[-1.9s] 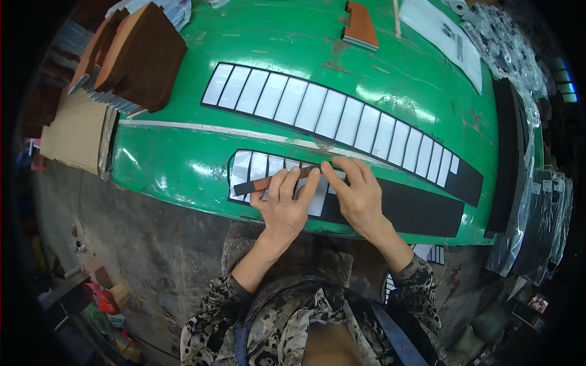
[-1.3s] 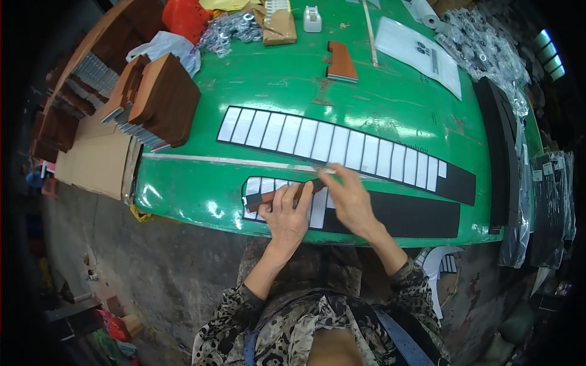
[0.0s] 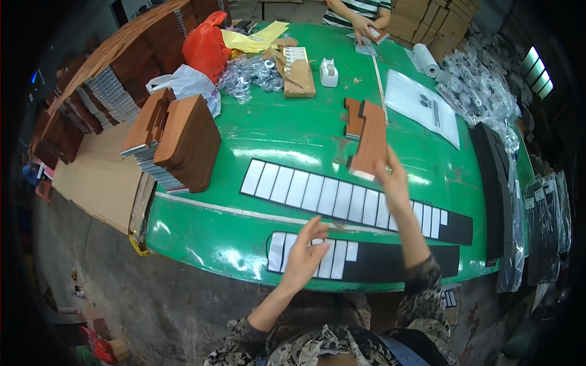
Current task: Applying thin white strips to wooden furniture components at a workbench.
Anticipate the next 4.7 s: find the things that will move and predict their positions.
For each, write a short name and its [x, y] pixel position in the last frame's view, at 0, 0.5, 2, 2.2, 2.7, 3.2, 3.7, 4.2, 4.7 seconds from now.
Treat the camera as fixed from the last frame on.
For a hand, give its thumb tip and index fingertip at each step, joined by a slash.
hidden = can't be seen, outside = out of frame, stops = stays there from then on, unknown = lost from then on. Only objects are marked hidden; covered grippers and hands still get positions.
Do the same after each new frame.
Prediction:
brown wooden furniture piece: [370, 140] [356, 115] stops
brown wooden furniture piece: [146, 121] [146, 121] [289, 252] [300, 250] [314, 252] [317, 251] [308, 255] stops
small black adhesive pad: hidden hidden [350, 271] [350, 271] [348, 269] [367, 263] [307, 261] [289, 262] [290, 261]
left hand: [327, 242]/[322, 220] [146, 168]/[136, 152] [293, 288]/[281, 270] [287, 275]/[279, 264] [294, 270]/[287, 260] [297, 269]/[289, 258] [290, 265]/[285, 252] [294, 266]/[288, 256] [295, 267]/[288, 255]
right hand: [376, 161]/[381, 147] [374, 122]/[379, 117] [302, 309]/[302, 293] [357, 275]/[359, 267] [346, 278]/[351, 260] [360, 263]/[369, 257] [310, 270]/[309, 250] [300, 269]/[290, 256] [299, 268]/[290, 255]

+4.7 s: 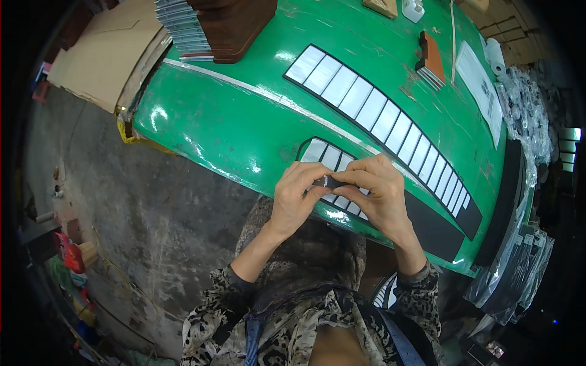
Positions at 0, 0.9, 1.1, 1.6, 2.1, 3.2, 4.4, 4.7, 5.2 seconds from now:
brown wooden furniture piece: [353, 180] [357, 182] [361, 177] [339, 174] [316, 167] [344, 180] [334, 183] stops
small black adhesive pad: [335, 182] [326, 180] [325, 174] [306, 171] [279, 162] [306, 166] [304, 174] stops
small black adhesive pad: hidden hidden hidden [460, 214] [455, 213] [401, 195] [372, 192] stops
left hand: [328, 190]/[326, 173] [315, 184]/[320, 170] [308, 178]/[312, 167] [294, 170]/[311, 166] [273, 169]/[281, 154] [301, 171]/[317, 163] [348, 198]/[359, 188] stops
right hand: [339, 193]/[337, 174] [346, 202]/[341, 180] [337, 197]/[331, 177] [456, 214]/[465, 205] [448, 218]/[461, 210] [394, 203]/[400, 188] [376, 201]/[379, 188] stops

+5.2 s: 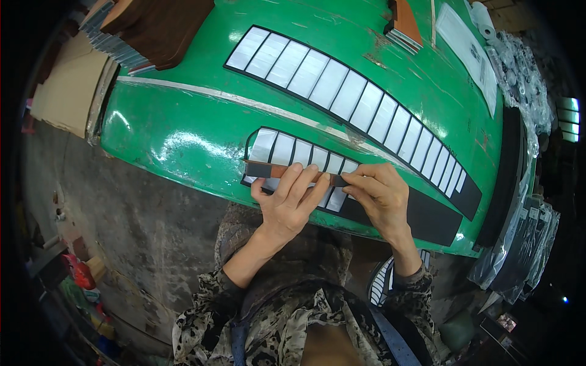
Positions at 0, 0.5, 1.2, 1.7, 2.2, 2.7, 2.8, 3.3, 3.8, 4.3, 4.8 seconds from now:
brown wooden furniture piece: [295, 174] [295, 174] [299, 173] [300, 173] [299, 173] [299, 172] [299, 171] [302, 175] [299, 174] [289, 165] [402, 68]
small black adhesive pad: [258, 169] [259, 169] [254, 166] [251, 165] [250, 163] [251, 162] [252, 162] [252, 168] [253, 163] [240, 155] [347, 106]
small black adhesive pad: [339, 181] [338, 181] [340, 179] [337, 178] [337, 178] [337, 177] [338, 176] [341, 181] [336, 178] [334, 159] [385, 20]
left hand: [313, 189]/[322, 179] [313, 190]/[322, 178] [310, 186]/[320, 174] [305, 183]/[317, 173] [302, 184]/[317, 173] [305, 183]/[318, 172] [306, 182]/[319, 172] [303, 185]/[329, 179] [251, 178]/[246, 158] [244, 167]/[239, 153] [362, 138]/[351, 112]
right hand: [346, 190]/[347, 175] [344, 190]/[345, 176] [349, 195]/[355, 170] [344, 187]/[348, 172] [343, 188]/[348, 171] [343, 186]/[348, 170] [342, 187]/[348, 170] [341, 196]/[338, 180] [325, 200]/[326, 175] [348, 193]/[373, 157] [389, 120]/[398, 96]

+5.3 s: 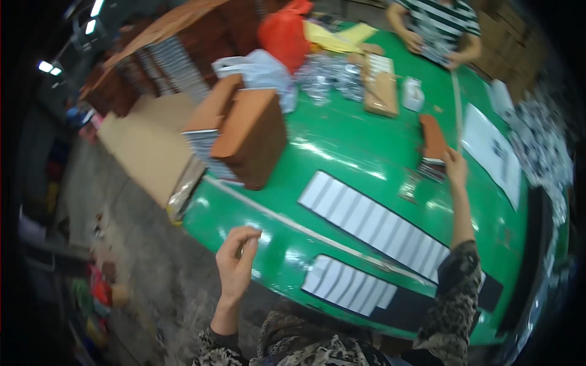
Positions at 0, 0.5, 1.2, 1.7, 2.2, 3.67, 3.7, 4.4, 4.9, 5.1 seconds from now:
brown wooden furniture piece: [212, 105] [215, 104] [336, 331] [345, 286] [354, 284] [351, 293] [350, 293] stops
small black adhesive pad: hidden hidden hidden [376, 307] [374, 312] [360, 302] [359, 303] [338, 301] stops
left hand: [253, 240]/[256, 233] [223, 111]/[203, 94] [309, 338]/[321, 319] [325, 299]/[318, 286] [333, 294]/[326, 279] [333, 300]/[330, 287] [333, 300]/[330, 288] [332, 302]/[331, 291] stops
right hand: [444, 152]/[446, 146] [442, 221]/[439, 215] [350, 329]/[378, 295] [381, 312]/[390, 298] [373, 316]/[385, 311] [351, 309]/[368, 300] [351, 309]/[366, 300] [334, 311]/[341, 295] stops

